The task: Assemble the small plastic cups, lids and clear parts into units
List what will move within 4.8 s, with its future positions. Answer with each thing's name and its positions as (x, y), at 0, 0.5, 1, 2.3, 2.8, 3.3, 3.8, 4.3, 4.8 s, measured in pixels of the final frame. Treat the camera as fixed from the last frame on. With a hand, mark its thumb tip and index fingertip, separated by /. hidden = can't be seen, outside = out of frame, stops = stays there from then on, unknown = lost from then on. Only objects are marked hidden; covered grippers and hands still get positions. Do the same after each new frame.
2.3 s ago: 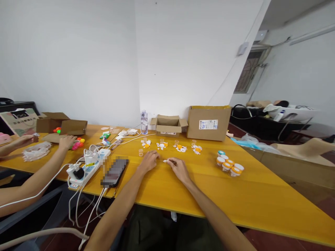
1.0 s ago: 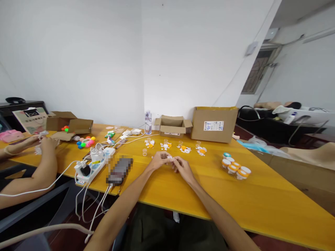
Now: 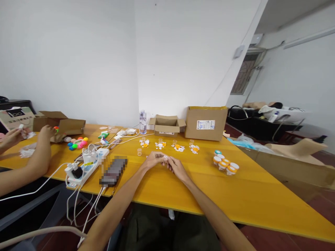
small white plastic piece: (166, 158) (166, 158) (165, 158) (165, 158) (161, 162) (161, 164) (158, 164) (155, 163) hidden
small white plastic connector: (164, 157) (164, 157) (164, 157) (163, 157) (153, 148) (154, 157) (153, 157) (153, 157) (149, 157)
left hand: (169, 160)/(168, 160) (168, 160)/(168, 160) (168, 160)/(168, 160) (168, 161)/(168, 161) (155, 150)/(156, 150) (154, 155)/(157, 159) (148, 147)/(152, 146) (141, 148)/(143, 145) (142, 146)/(144, 144)
right hand: (166, 157)/(166, 165) (166, 157)/(166, 165) (165, 157)/(165, 166) (166, 156)/(168, 165) (163, 162)/(164, 167) (163, 165)/(162, 167) (160, 165)/(158, 166) (154, 162)/(153, 161) (150, 161)/(146, 157)

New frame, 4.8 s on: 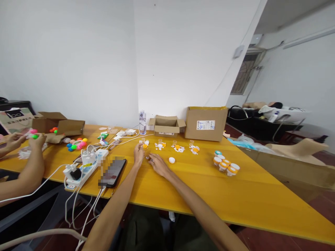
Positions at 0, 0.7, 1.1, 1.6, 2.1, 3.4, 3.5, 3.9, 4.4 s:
white round lid: (172, 160) (172, 160) (172, 160) (172, 160) (171, 160) (164, 160) stops
left hand: (142, 146)/(144, 144) (138, 143)/(139, 142) (138, 143)/(139, 141) (139, 143)/(140, 142) (155, 149)/(158, 146) (165, 164)/(167, 157) stops
right hand: (149, 162)/(145, 157) (150, 162)/(146, 160) (152, 162)/(149, 161) (150, 160)/(146, 162) (170, 161)/(168, 159) (165, 161)/(163, 163) stops

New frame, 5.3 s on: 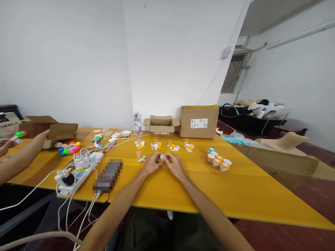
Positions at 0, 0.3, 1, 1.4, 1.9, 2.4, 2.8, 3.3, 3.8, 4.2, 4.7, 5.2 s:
white round lid: (163, 158) (167, 159) (159, 156) (148, 157) stops
left hand: (163, 165)/(163, 157) (162, 165)/(163, 160) (147, 150)/(150, 147) (146, 152)/(152, 147) (151, 157)/(154, 160) (157, 159)/(159, 160) (160, 162)/(162, 165) (161, 163)/(164, 165) (162, 166)/(162, 163) (163, 166)/(162, 161) stops
right hand: (163, 158)/(161, 158) (168, 159)/(166, 161) (159, 158)/(155, 159) (161, 162)/(160, 162) (160, 165)/(158, 164) (160, 165)/(159, 164) (160, 164)/(160, 164) (161, 164)/(162, 165) stops

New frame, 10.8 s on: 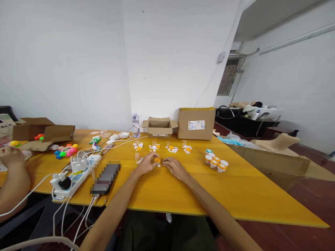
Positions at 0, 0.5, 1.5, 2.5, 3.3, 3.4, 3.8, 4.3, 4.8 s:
orange round plastic part: (157, 160) (151, 155) (152, 157) (155, 166) hidden hidden hidden hidden hidden
left hand: (157, 163)/(159, 159) (151, 158)/(153, 154) (153, 157)/(154, 155) (153, 168)/(157, 166) (153, 166)/(157, 160) (154, 166)/(158, 160) (159, 164)/(159, 164) stops
right hand: (164, 165)/(159, 166) (156, 162)/(152, 165) (157, 164)/(156, 167) (166, 162)/(164, 164) (162, 162)/(161, 164) (161, 162)/(159, 164) (159, 162)/(157, 165) stops

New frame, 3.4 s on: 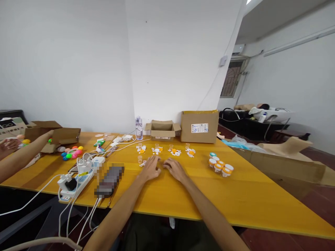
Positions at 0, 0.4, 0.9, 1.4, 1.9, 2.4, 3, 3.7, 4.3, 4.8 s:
left hand: (157, 169)/(161, 163) (162, 167)/(162, 167) (161, 167)/(162, 168) (161, 166)/(161, 168) (161, 166)/(161, 168) (159, 165)/(160, 165) (148, 156)/(153, 152) (138, 150)/(140, 150) (137, 149)/(140, 151) (144, 149)/(147, 147)
right hand: (164, 165)/(163, 167) (162, 165)/(161, 168) (161, 165)/(160, 168) (161, 165)/(160, 167) (162, 164)/(161, 166) (164, 164)/(163, 166) (162, 164)/(159, 167) (157, 162)/(155, 161) (146, 158)/(143, 158) (139, 162)/(137, 159)

